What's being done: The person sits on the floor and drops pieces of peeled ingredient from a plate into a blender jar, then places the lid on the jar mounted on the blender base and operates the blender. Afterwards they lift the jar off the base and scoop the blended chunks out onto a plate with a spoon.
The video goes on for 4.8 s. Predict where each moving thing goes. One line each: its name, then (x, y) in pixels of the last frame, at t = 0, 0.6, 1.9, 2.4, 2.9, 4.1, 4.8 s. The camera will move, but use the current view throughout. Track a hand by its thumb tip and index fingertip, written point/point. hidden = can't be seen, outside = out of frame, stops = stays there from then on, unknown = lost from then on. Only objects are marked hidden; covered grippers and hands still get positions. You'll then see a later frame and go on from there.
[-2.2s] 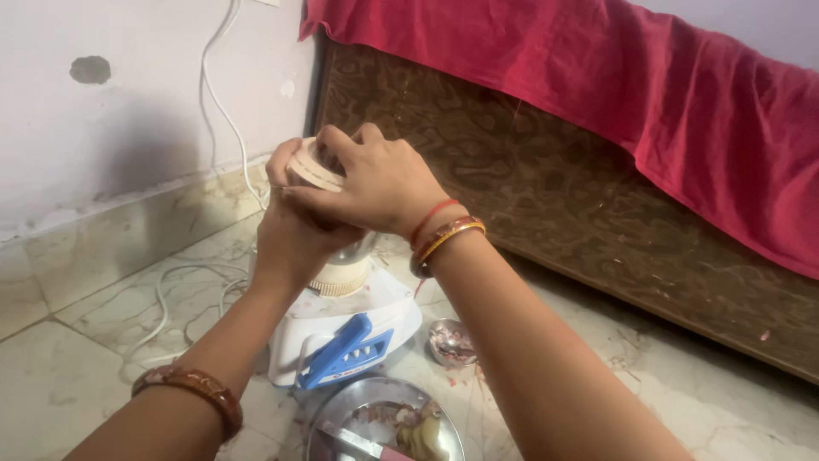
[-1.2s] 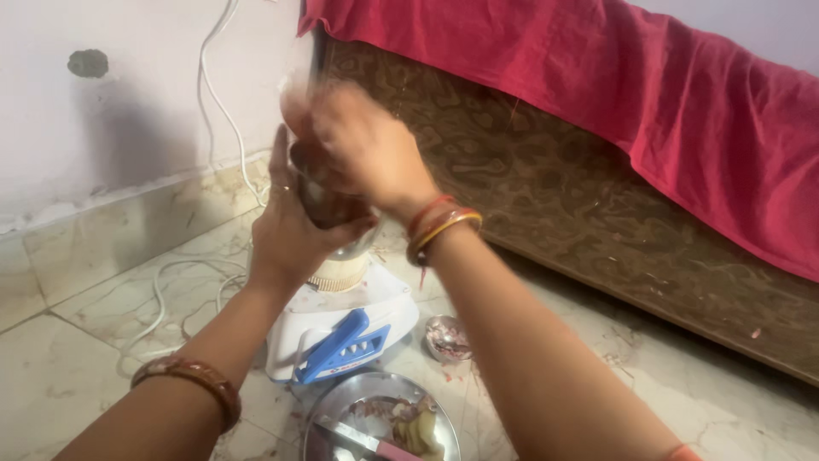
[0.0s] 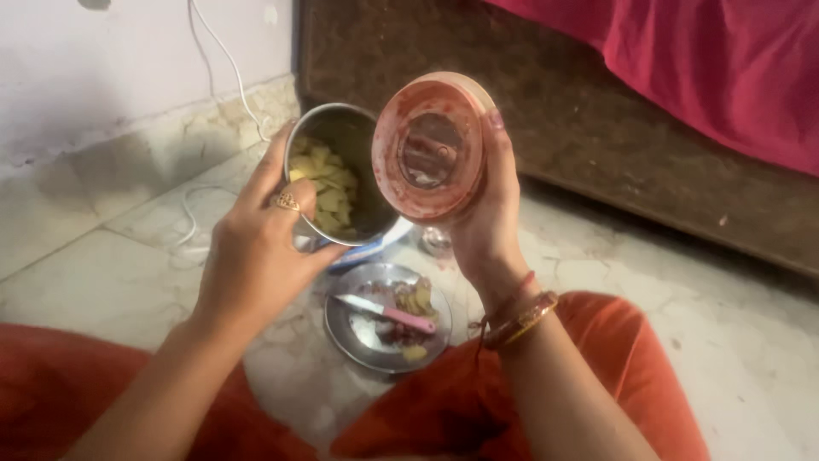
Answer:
steel blender jar with cream base: (333, 179) (324, 206) (338, 260) (307, 263) stops
round pink-stained jar lid: (433, 149) (439, 211) (473, 264) (455, 293) (484, 287) (483, 301) (483, 301)
pink-handled knife: (385, 311) (385, 311) (385, 311) (385, 311) (385, 311) (407, 283) (405, 266)
yellow chopped chunks: (322, 186) (330, 199) (342, 257) (311, 258) (317, 267) (316, 272) (311, 269)
pile of peels and scraps: (407, 311) (407, 311) (407, 311) (407, 311) (407, 311) (389, 316) (367, 335)
left hand: (342, 246)/(304, 219) (364, 274)/(345, 226) (373, 311)/(355, 274) (338, 317)/(324, 285) (345, 320)/(332, 287) (341, 320)/(328, 291) (340, 317)/(320, 294)
right hand: (502, 123)/(448, 108) (455, 144)/(394, 149) (510, 238)/(447, 237) (459, 280)/(442, 277) (452, 288)/(459, 277) (396, 282)/(394, 280) (391, 282)/(387, 275)

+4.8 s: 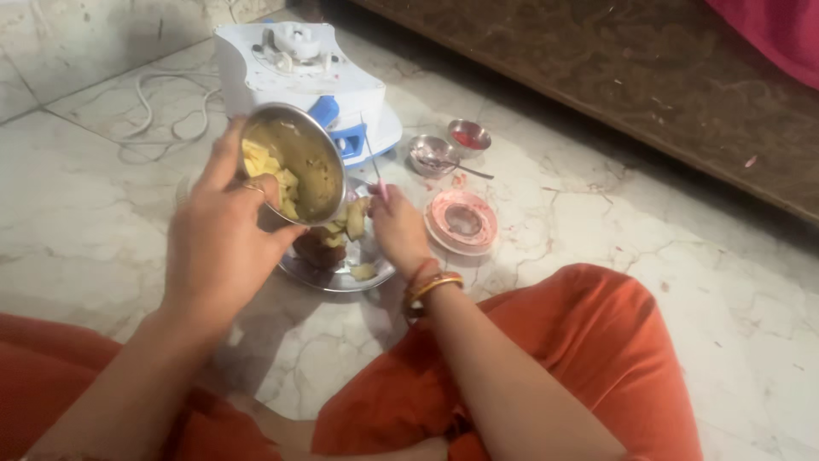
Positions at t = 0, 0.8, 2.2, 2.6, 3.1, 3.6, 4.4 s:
steel blender jar with cream base: (262, 173) (284, 167) (279, 174) (279, 179) (280, 182) (291, 183) (286, 189)
pink-handled knife: (379, 179) (447, 198) (432, 253) stops
steel spoon: (457, 166) (457, 166) (479, 152) (392, 158) (363, 177) (362, 169) (344, 202)
yellow chopped chunks: (269, 173) (289, 165) (287, 174) (290, 176) (296, 184) (311, 195) (321, 214)
left hand: (302, 229)/(279, 202) (315, 228)/(293, 209) (311, 230)/(292, 214) (309, 235)/(300, 209) (306, 238)/(300, 216) (314, 243)/(310, 219) (310, 247)/(310, 224)
right hand: (373, 201)/(370, 194) (433, 212)/(461, 208) (482, 162)/(479, 150) (420, 178)/(416, 174) (389, 185)/(384, 175) (374, 187)/(361, 166) (363, 207)/(346, 197)

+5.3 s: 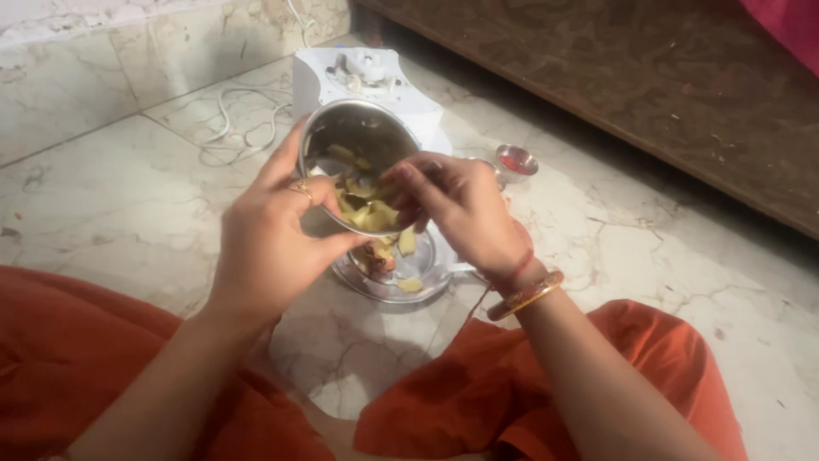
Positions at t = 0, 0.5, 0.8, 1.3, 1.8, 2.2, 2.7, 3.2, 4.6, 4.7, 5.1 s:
steel blender jar with cream base: (348, 173) (352, 171) (342, 183) (343, 194) stops
steel spoon: (377, 195) (392, 181) (419, 174) (398, 208) (388, 215) (407, 212) (411, 215) (427, 208) (430, 220) (432, 214) (428, 223)
yellow chopped chunks: (365, 209) (377, 200) (371, 213) (379, 232) (389, 240) (392, 239) (397, 244) (413, 262) stops
left hand: (362, 234)/(330, 216) (361, 238)/(357, 221) (361, 241)/(364, 225) (359, 250)/(361, 237) stops
right hand: (408, 169)/(389, 174) (413, 185)/(391, 165) (440, 178)/(424, 169) (415, 212)/(399, 208) (407, 224)/(395, 215) (428, 218)/(415, 210) (432, 220)/(419, 210) (444, 212)/(433, 204) (452, 219)/(443, 215) (451, 210)/(441, 205) (449, 218)/(442, 216)

